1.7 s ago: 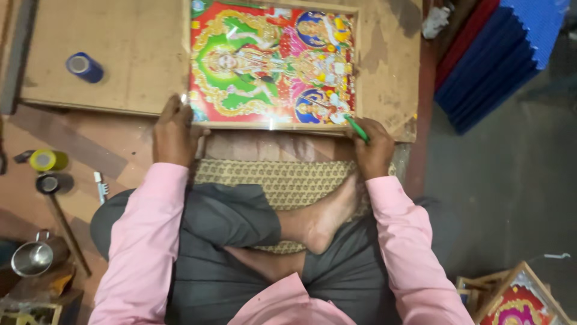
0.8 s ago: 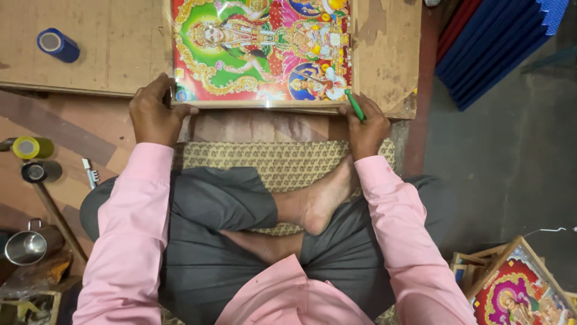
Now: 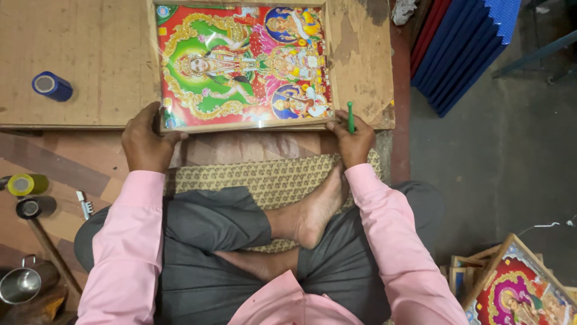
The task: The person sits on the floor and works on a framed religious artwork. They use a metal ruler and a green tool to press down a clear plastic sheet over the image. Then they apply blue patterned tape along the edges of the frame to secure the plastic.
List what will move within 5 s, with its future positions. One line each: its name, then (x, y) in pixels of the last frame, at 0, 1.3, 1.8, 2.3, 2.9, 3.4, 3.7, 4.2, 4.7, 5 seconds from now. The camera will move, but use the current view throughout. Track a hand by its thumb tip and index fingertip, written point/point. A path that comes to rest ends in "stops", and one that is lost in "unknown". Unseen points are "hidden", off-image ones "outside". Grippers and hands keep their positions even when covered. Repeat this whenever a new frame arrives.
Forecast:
wood-framed religious picture with clear cover: (243, 65) (249, 69) (249, 72) (242, 82) (226, 81) (230, 79) (229, 78) (223, 73) (241, 71) (248, 60)
green cutter tool: (351, 118) (348, 126) (350, 128) (346, 133) (336, 134) (338, 133) (336, 131) (335, 125) (340, 123) (346, 115)
left hand: (184, 136)/(157, 105) (183, 143)/(163, 119) (134, 45)/(124, 26) (152, 14)/outside (137, 18)/(140, 7) (165, 29)/(138, 11) (160, 35)/(136, 23) (177, 65)/(147, 56) (157, 54)/(141, 46) (159, 65)/(128, 53)
right hand: (330, 125)/(338, 111) (332, 127)/(338, 117) (334, 128)/(339, 117) (338, 134)/(340, 123) (327, 133)/(329, 123) (327, 132)/(329, 122) (326, 130)/(329, 122) (325, 128)/(330, 117) (325, 125)/(330, 117) (327, 123)/(334, 112)

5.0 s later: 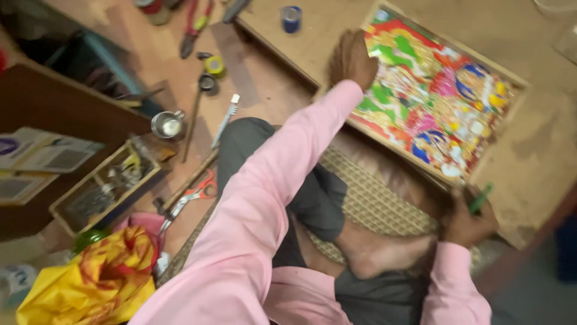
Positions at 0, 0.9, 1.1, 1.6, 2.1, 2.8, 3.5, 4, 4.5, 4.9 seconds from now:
wood-framed religious picture with clear cover: (424, 95) (410, 96) stops
green cutter tool: (480, 200) (455, 207) (446, 195) (460, 216) (450, 216) (435, 224) (430, 229) (442, 226) (513, 255) (510, 250)
long gray metal ruler: (236, 7) outside (390, 79) (444, 147) (431, 155) (423, 169) (419, 175) (419, 175) (418, 179) (420, 180)
left hand: (369, 55)/(357, 32) (302, 30)/(303, 21) (385, 189)/(391, 166) (459, 163)/(484, 117) (446, 174)/(488, 124) (443, 174)/(490, 123) (440, 176)/(489, 124) (440, 176)/(488, 125) (444, 177)/(499, 126) (444, 177)/(496, 127)
right hand: (454, 192)/(468, 188) (430, 201)/(433, 192) (432, 200)/(428, 186) (434, 219)/(441, 207) (429, 217)/(435, 207) (422, 234)/(423, 232) (420, 243)/(426, 239) (433, 235)/(445, 224) (507, 236)/(484, 237) (504, 237)/(496, 227)

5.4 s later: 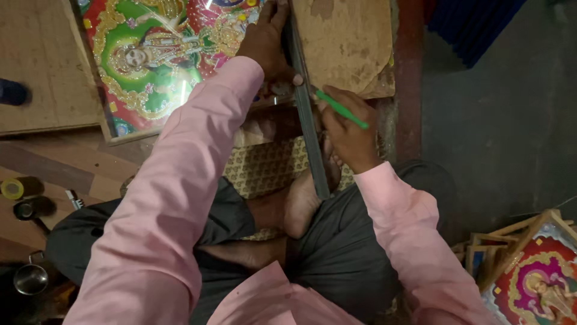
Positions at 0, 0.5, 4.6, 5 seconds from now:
green cutter tool: (341, 109) (318, 69) hidden hidden
long gray metal ruler: (302, 88) (295, 85) (295, 96) (293, 96)
left hand: (295, 85)/outside (295, 85)/(283, 0) (295, 84)/(283, 53) (294, 85)/(284, 65)
right hand: (326, 105)/(327, 88) (308, 68)/(308, 55) unknown

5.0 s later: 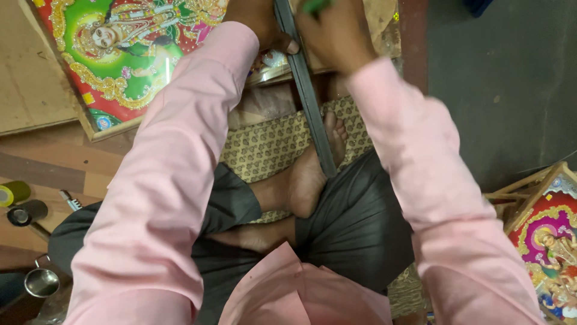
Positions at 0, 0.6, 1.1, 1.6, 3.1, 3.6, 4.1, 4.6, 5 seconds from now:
wood-framed religious picture with clear cover: (160, 23) (160, 23) (163, 18) (159, 10) (171, 33) (164, 39) (162, 38) (164, 37) (159, 21)
green cutter tool: hidden (330, 71) (342, 74) (323, 36) (381, 37) (304, 99) (304, 97) (299, 102) (300, 67)
long gray metal ruler: (298, 63) (296, 73) (257, 98) (216, 41) (158, 132) stops
left hand: (290, 52)/(276, 29) (291, 49)/outside (154, 132)/(109, 103) (143, 125)/(99, 105) (146, 133)/(90, 107) (146, 132)/(91, 110) (135, 134)/(92, 115) (132, 133)/(84, 105) (136, 132)/(97, 110)

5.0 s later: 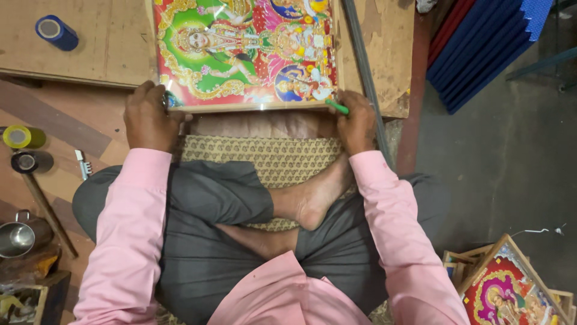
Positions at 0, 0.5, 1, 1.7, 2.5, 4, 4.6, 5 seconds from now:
green cutter tool: (338, 107) (379, 98) (380, 75) (357, 95) (339, 122) (264, 175) stops
long gray metal ruler: (364, 72) (328, 20) outside (359, 55) stops
blue patterned tape roll: (57, 32) (57, 32) (57, 32) (57, 32) (57, 32) (257, 120) (275, 119) (273, 138)
left hand: (185, 118)/(163, 89) (187, 114)/(162, 80) (191, 114)/(173, 86) (192, 117)/(178, 93) (179, 113)/(160, 86) (229, 98)/(261, 118) (241, 106)/(271, 124) (283, 156)/(270, 138)
right hand: (339, 108)/(340, 90) (369, 110)/(381, 97) (370, 88)/(380, 73) (349, 97)/(353, 87) (335, 125)/(334, 115) (272, 114)/(251, 87) (296, 118)/(294, 115) (293, 139)/(289, 138)

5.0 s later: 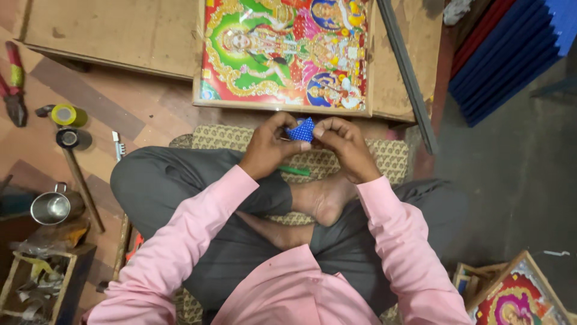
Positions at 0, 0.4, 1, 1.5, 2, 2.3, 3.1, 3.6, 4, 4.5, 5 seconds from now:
blue patterned tape roll: (299, 131) (273, 141) (172, 117) (173, 110) (173, 108) (180, 107) (179, 104) (182, 108) (186, 112) stops
left hand: (308, 148)/(297, 130) (282, 157)/(270, 147) (193, 122)/(173, 118) (190, 115)/(186, 106) (192, 114)/(188, 106) (197, 113)/(189, 106) (197, 106)/(190, 99) (197, 107)/(192, 102) stops
right hand: (318, 133)/(315, 133) (307, 138)/(312, 137) (366, 126)/(369, 130) (371, 122)/(372, 126) (370, 123)/(372, 127) (374, 119)/(377, 124) (376, 117)/(376, 125) (375, 117)/(379, 115) (377, 118)/(379, 115) (241, 136)/(245, 105) (258, 140)/(267, 104)

